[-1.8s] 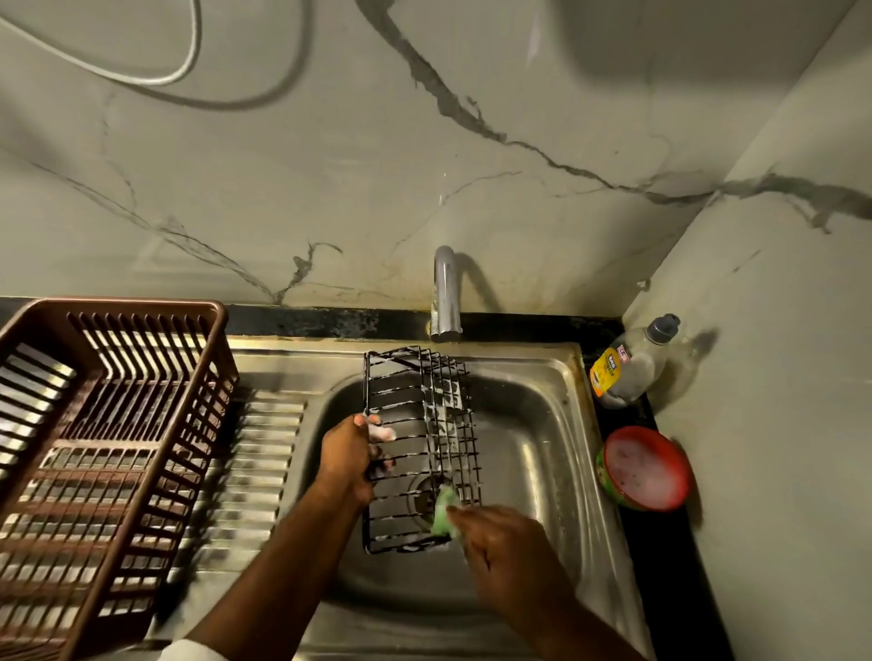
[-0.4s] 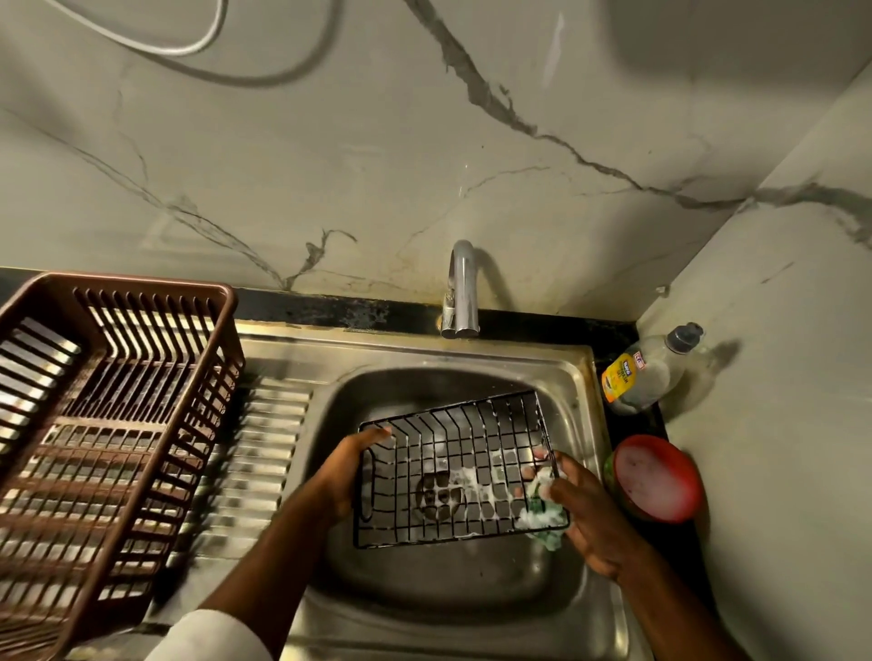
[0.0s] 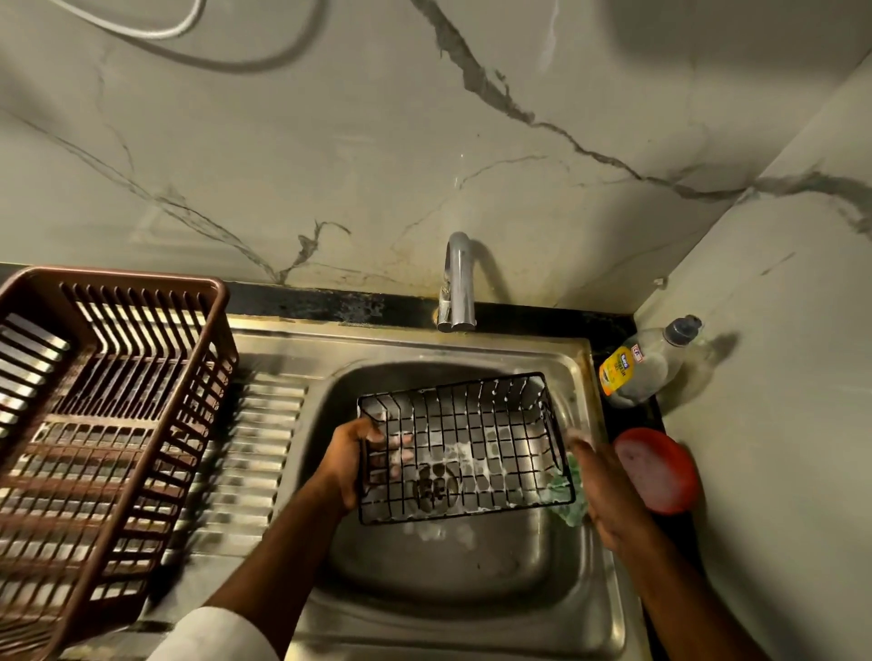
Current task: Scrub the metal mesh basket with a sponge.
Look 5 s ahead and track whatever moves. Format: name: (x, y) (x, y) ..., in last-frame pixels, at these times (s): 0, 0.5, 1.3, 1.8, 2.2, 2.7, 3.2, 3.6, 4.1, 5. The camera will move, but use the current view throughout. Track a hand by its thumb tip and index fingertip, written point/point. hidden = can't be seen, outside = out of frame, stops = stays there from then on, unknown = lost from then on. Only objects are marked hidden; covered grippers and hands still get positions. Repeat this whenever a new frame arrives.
black wire mesh basket: (463, 448) (457, 448) (484, 440) (499, 427) (483, 426) (484, 442) (495, 464) (481, 477) (469, 461) (498, 451)
green sponge: (568, 493) (489, 446) (414, 497) (407, 418) (428, 426) (449, 403) (423, 499) (449, 450) (431, 474) (425, 407)
left hand: (378, 441)/(398, 435) (381, 416)/(396, 415) (415, 406)/(413, 402) (396, 385)/(425, 404) (371, 395)/(422, 404) (375, 394)/(419, 417) (405, 394)/(431, 417) (404, 395)/(431, 432) (394, 380)/(415, 420) (412, 405)/(435, 433)
right hand: (563, 433)/(565, 427) (500, 463)/(487, 431) (410, 499)/(403, 502) (408, 420)/(406, 416) (440, 425)/(436, 408) (453, 418)/(451, 400) (427, 494)/(415, 491) (463, 480)/(455, 467) (443, 470)/(425, 467) (420, 424)/(420, 409)

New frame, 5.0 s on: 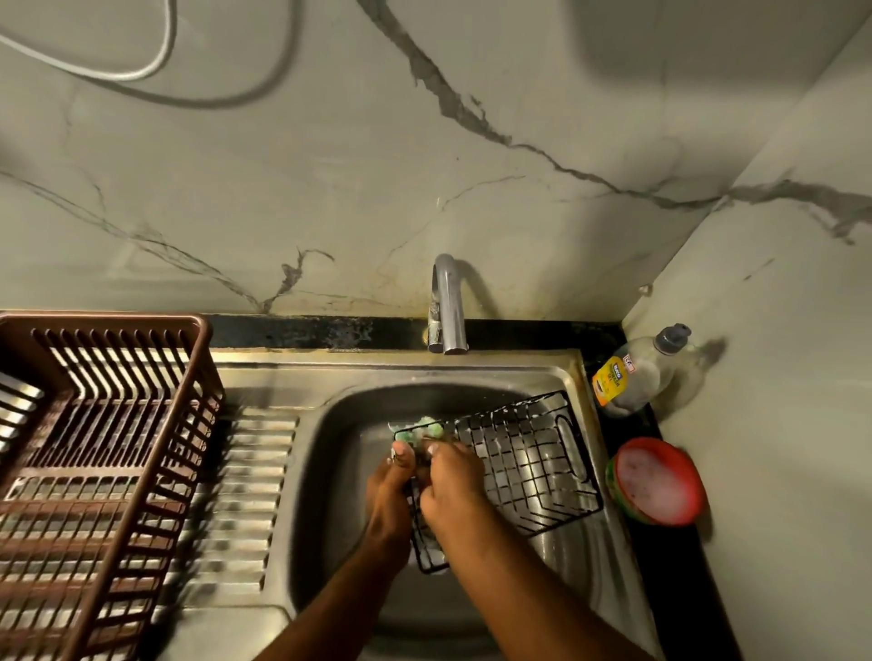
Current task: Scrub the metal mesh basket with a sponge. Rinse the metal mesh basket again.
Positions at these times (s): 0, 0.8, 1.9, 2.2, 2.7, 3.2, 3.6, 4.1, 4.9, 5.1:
black wire mesh basket: (499, 474) (483, 482) (453, 490) (439, 473) (438, 461) (442, 468) (460, 494) (477, 503) (471, 490) (451, 496)
green sponge: (421, 433) (487, 429) (478, 449) (491, 468) (485, 514) (453, 509) (449, 524) (646, 474) (648, 481) (648, 481)
left hand: (408, 434)/(433, 459) (385, 447)/(424, 469) (389, 424)/(396, 451) (379, 419)/(385, 430) (402, 405)/(397, 404) (397, 412)/(392, 411) (415, 455)/(413, 464) (414, 458)/(425, 468) (400, 452)/(416, 471) (384, 462)/(406, 480)
right hand: (417, 451)/(416, 436) (492, 435)/(492, 430) (501, 456)/(478, 444) (515, 475)/(506, 472) (510, 520)/(487, 511) (477, 524)/(458, 509) (468, 512)/(452, 490) (674, 478)/(671, 459) (548, 474)/(542, 453) (487, 419)/(481, 411)

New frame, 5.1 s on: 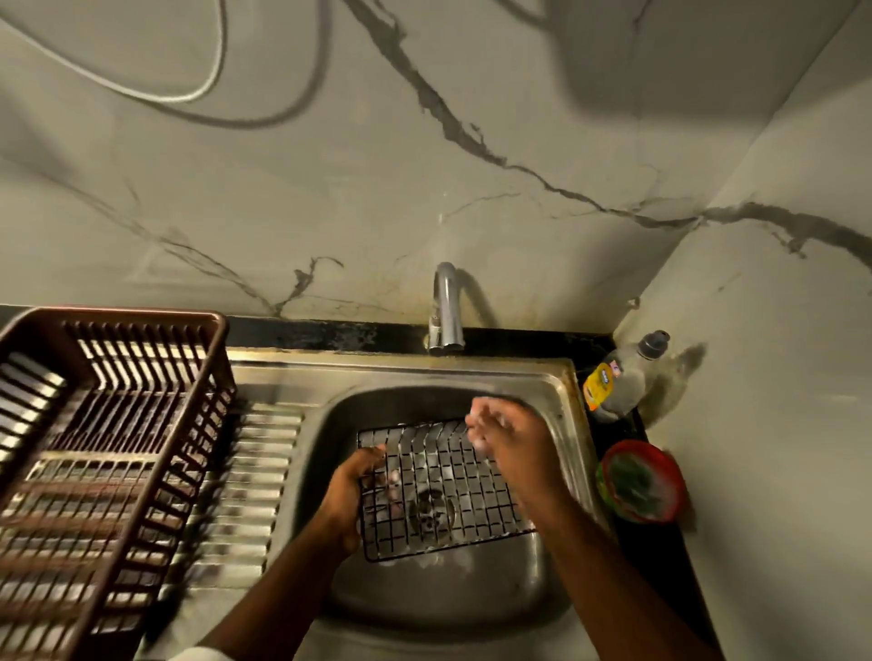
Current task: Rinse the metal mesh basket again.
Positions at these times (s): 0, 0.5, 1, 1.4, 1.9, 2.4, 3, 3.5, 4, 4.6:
black wire mesh basket: (444, 488) (435, 483) (423, 478) (426, 481) (435, 479) (439, 461) (444, 446) (448, 440) (461, 459) (457, 453)
chrome faucet handle: (433, 327) (433, 329) (424, 344) stops
left hand: (383, 454)/(402, 472) (378, 446)/(390, 463) (371, 444)/(386, 460) (370, 448)/(384, 467) (391, 434)/(400, 459) (405, 413)/(403, 427) (450, 399)/(423, 407) (451, 380)/(464, 377) (467, 373)/(476, 399) (459, 373)/(475, 395)
right hand: (479, 413)/(474, 406) (436, 343)/(427, 349) (397, 345)/(407, 364) (432, 383)/(421, 387) (442, 370)/(432, 363) (433, 365)/(432, 367) (453, 379)/(433, 387) (462, 363)/(438, 369) (477, 372)/(454, 392) (464, 368)/(452, 387)

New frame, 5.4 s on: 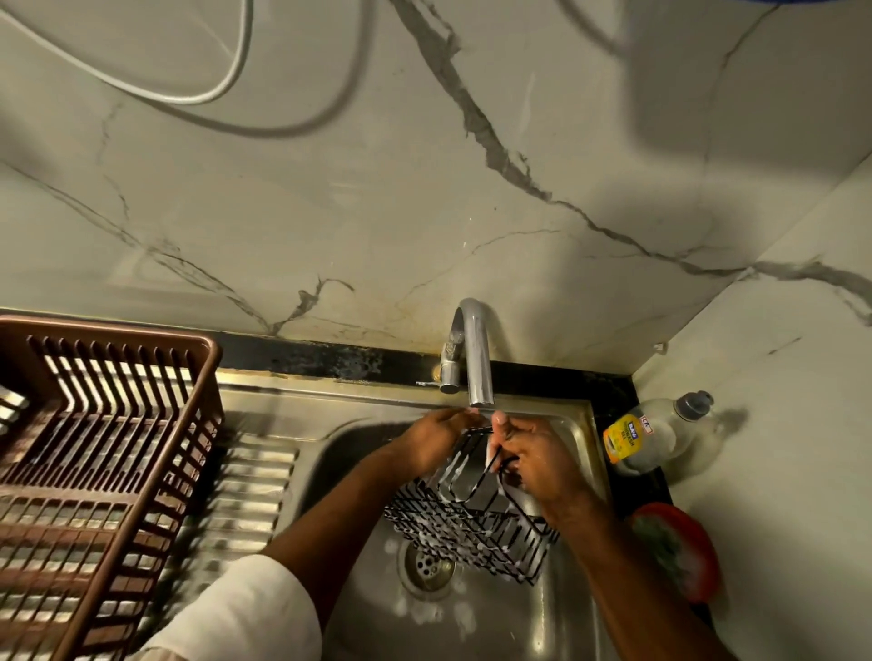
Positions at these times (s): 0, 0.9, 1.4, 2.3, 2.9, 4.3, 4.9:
black wire mesh basket: (471, 507) (479, 504) (496, 509) (500, 527) (494, 526) (502, 518) (509, 509)
left hand: (477, 407)/(489, 422) (455, 405)/(446, 431) (501, 405)/(477, 418) (476, 417)/(487, 420) (481, 411)/(491, 423) (486, 411)/(488, 422) (476, 399)/(488, 413)
right hand: (494, 410)/(487, 452) (545, 428)/(532, 457) (509, 458)/(506, 479) (521, 442)/(518, 484) (518, 435)/(514, 479) (525, 429)/(525, 488) (557, 441)/(552, 507)

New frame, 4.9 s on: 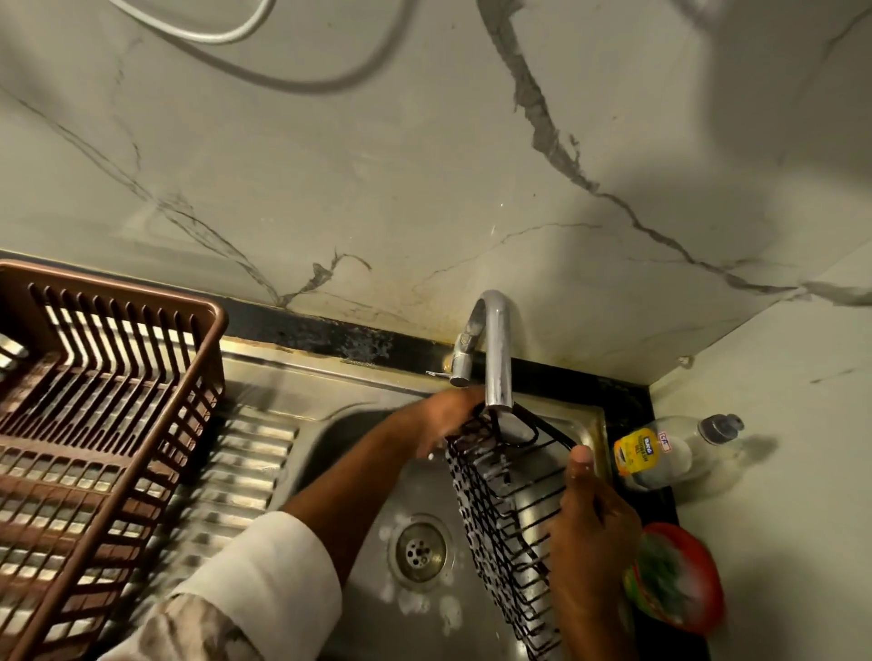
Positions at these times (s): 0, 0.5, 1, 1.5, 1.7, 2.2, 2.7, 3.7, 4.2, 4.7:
black wire mesh basket: (515, 518) (490, 516) (495, 515) (515, 510) (516, 515) (519, 525) (538, 537) (483, 532) (490, 521) (497, 519)
left hand: (489, 397)/(500, 413) (548, 427)/(527, 453) (473, 408)/(474, 418) (495, 412)/(501, 402) (527, 424)/(534, 408) (488, 406)/(479, 401) (499, 412)/(501, 414) (533, 401)/(499, 388) (461, 376)/(486, 387) (474, 465)/(476, 414)
right hand: (577, 454)/(563, 522) (550, 463)/(534, 481) (562, 454)/(583, 528) (570, 454)/(582, 534) (566, 456)/(579, 532) (593, 490)/(593, 553) (612, 515)/(601, 575) (512, 423)/(491, 466) (536, 421)/(517, 479) (573, 434)/(528, 469)

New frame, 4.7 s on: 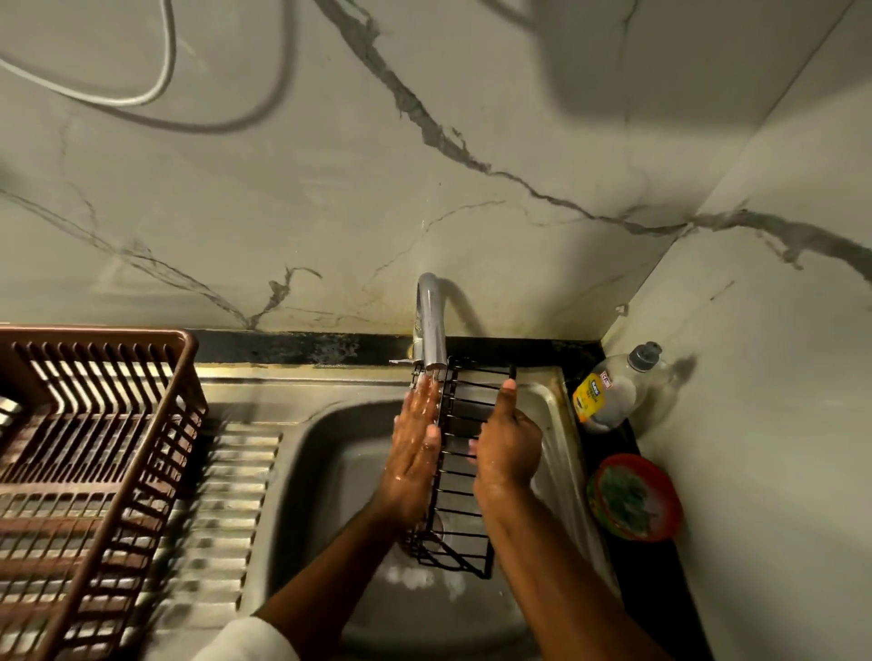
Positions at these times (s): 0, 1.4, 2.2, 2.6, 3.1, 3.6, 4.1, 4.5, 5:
black wire mesh basket: (461, 470) (436, 438) (435, 459) (404, 440) (398, 437) (405, 439) (412, 460) (416, 465) (411, 473)
left hand: (432, 427)/(429, 383) (381, 373)/(388, 394) (461, 448)/(441, 450) (431, 435)/(415, 407) (405, 380)/(388, 411) (404, 383)/(388, 424) (404, 402)/(414, 422) (396, 428)/(417, 455) (379, 446)/(409, 452)
right hand: (514, 383)/(484, 423) (523, 400)/(491, 416) (471, 419)/(464, 432) (430, 388)/(441, 411) (418, 375)/(431, 378) (428, 369)/(482, 343) (413, 349)/(455, 340) (391, 397)/(437, 362) (382, 447)/(413, 391)

